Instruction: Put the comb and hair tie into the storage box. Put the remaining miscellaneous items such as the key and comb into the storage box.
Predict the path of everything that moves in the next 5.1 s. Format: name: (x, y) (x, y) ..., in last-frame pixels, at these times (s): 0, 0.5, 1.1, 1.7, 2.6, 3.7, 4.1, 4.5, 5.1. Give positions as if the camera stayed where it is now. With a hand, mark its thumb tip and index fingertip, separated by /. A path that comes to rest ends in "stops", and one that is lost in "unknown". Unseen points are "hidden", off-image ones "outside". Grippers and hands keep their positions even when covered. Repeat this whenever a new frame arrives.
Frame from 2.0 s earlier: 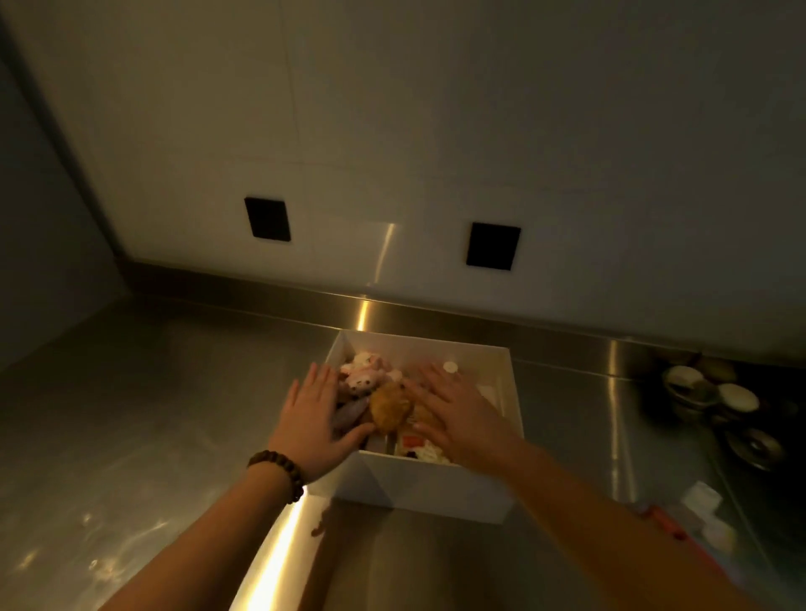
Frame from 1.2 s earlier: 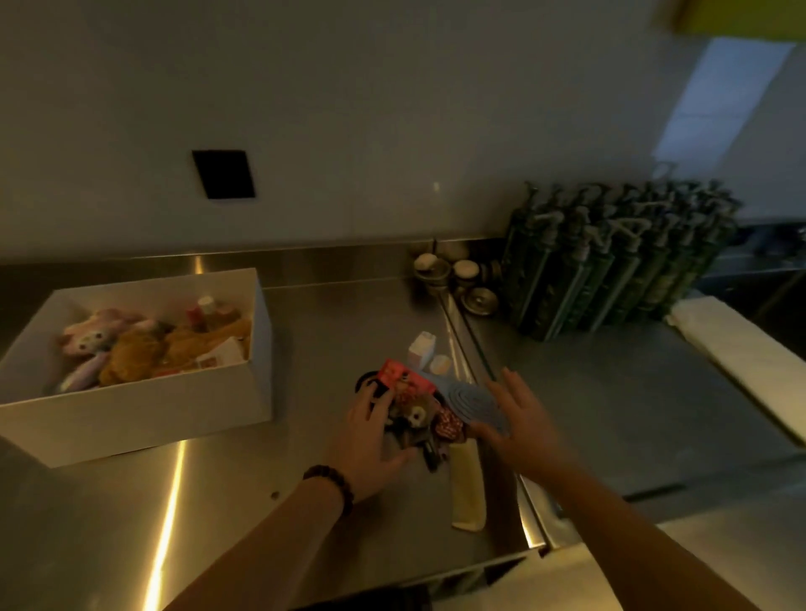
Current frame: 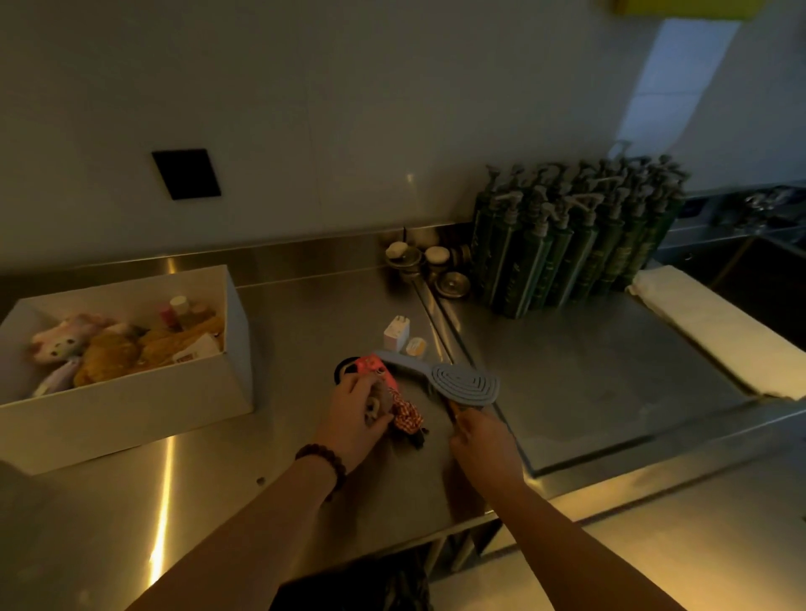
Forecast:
red checkered hair tie with plush charm: (394, 411) (386, 384) (373, 379) (183, 306) (24, 381) hidden hidden hidden hidden
wooden comb in a pale sleeve: (457, 416) (463, 428) (453, 426) (306, 325) (139, 350) (166, 366) stops
light blue hairbrush: (447, 378) (447, 378) (447, 378) (447, 378) (447, 378) (447, 378) (447, 378) (424, 400) (447, 395)
keys with a red tag: (374, 372) (374, 372) (374, 372) (374, 372) (374, 372) (374, 372) (374, 372) (377, 384) (377, 388)
left hand: (391, 410)/(383, 378) (381, 383)/(366, 352) (369, 376)/(348, 345) (181, 314)/(148, 284) (48, 383)/(3, 322) (232, 361)/(218, 327) (369, 399)/(351, 361) (392, 419)/(363, 373) (417, 423)/(402, 388)
right hand: (455, 428)/(451, 422) (465, 432)/(464, 433) (451, 417)/(451, 423) (308, 320)/(311, 333) (128, 333)/(122, 333) (275, 360)/(274, 332) (406, 443)/(438, 376) (424, 448)/(444, 377) (442, 444)/(467, 373)

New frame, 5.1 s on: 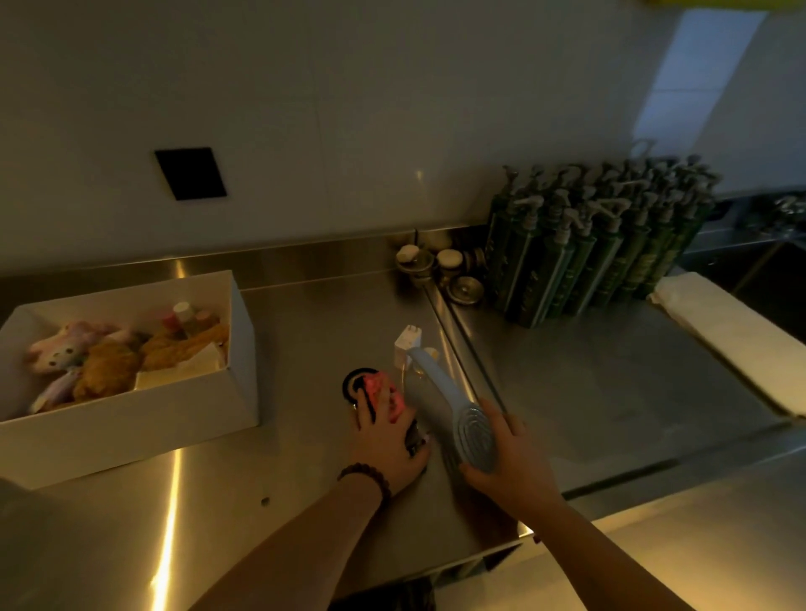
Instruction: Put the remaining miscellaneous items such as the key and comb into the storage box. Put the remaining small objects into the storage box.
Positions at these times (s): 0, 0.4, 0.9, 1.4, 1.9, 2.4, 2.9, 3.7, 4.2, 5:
light blue hairbrush: (461, 413) (439, 416) (426, 416) (428, 395) (269, 331) (67, 332) (100, 381) (110, 378) stops
keys with a red tag: (387, 401) (367, 417) (360, 415) (363, 414) (175, 366) outside (82, 307) (173, 317) (147, 334) (147, 334)
thin hair clip: hidden (427, 453) (427, 453) (427, 453) (427, 453) (427, 453) (427, 453) (427, 453) (427, 453) (410, 433)
left hand: (429, 442)/(413, 403) (379, 461)/(390, 423) (395, 450)/(382, 418) (379, 439)/(375, 422) (188, 373)/(177, 359) outside (81, 322)/(78, 308) (174, 324)/(164, 285) (329, 340)/(335, 319) (376, 400)/(364, 363)
right hand: (456, 468)/(483, 392) (435, 472)/(460, 394) (424, 470)/(447, 394) (421, 447)/(449, 371) (282, 389)/(296, 299) (117, 373)/(103, 301) (130, 359)/(122, 315) (195, 319)/(200, 284) (366, 336)/(369, 303) (407, 431)/(405, 426)

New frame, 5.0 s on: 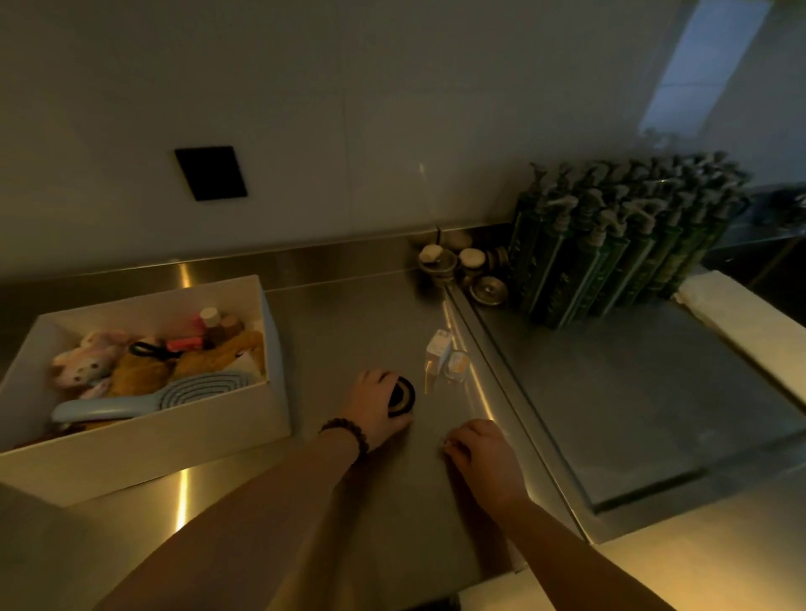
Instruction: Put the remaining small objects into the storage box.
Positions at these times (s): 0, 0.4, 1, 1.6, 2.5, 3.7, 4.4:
round black compact with gold ring: (398, 397) (272, 303) (164, 361) (161, 367) stops
thin hair clip: (452, 445) (351, 341) (220, 286) (193, 311) hidden hidden hidden
white charger block: (440, 349) (440, 349) (440, 349) (440, 349) hidden (228, 262) (126, 406)
small translucent case: (458, 365) (458, 365) (458, 365) (458, 365) (458, 365) (277, 279) (198, 333)
left hand: (411, 409)/(395, 370) (294, 316)/(268, 273) (185, 368)/(165, 310) (187, 369)/(159, 317) (411, 349)/(393, 294) (249, 283)/(229, 245) (124, 423)/(148, 366)
right hand: (446, 442)/(443, 436) (337, 345)/(338, 342) (209, 291)/(215, 291) (184, 319)/(185, 316) (425, 356)/(437, 309) (266, 297)/(272, 252) (180, 357)/(172, 310)

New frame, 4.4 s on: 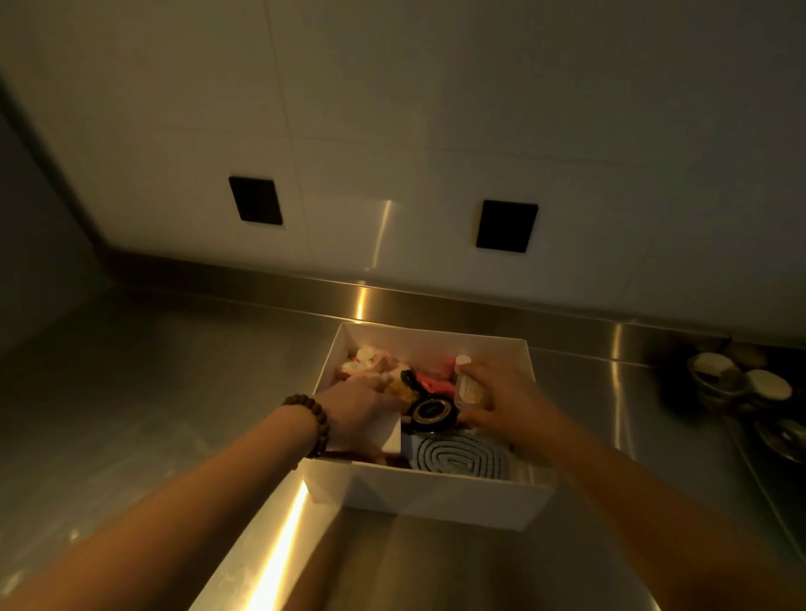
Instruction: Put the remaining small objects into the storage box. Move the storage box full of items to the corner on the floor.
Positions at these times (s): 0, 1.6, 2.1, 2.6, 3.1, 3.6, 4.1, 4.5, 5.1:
white storage box: (431, 428) (435, 433) (663, 581) hidden hidden hidden hidden hidden hidden
right hand: (453, 410)/(453, 358) (526, 430)/(528, 420) outside unknown

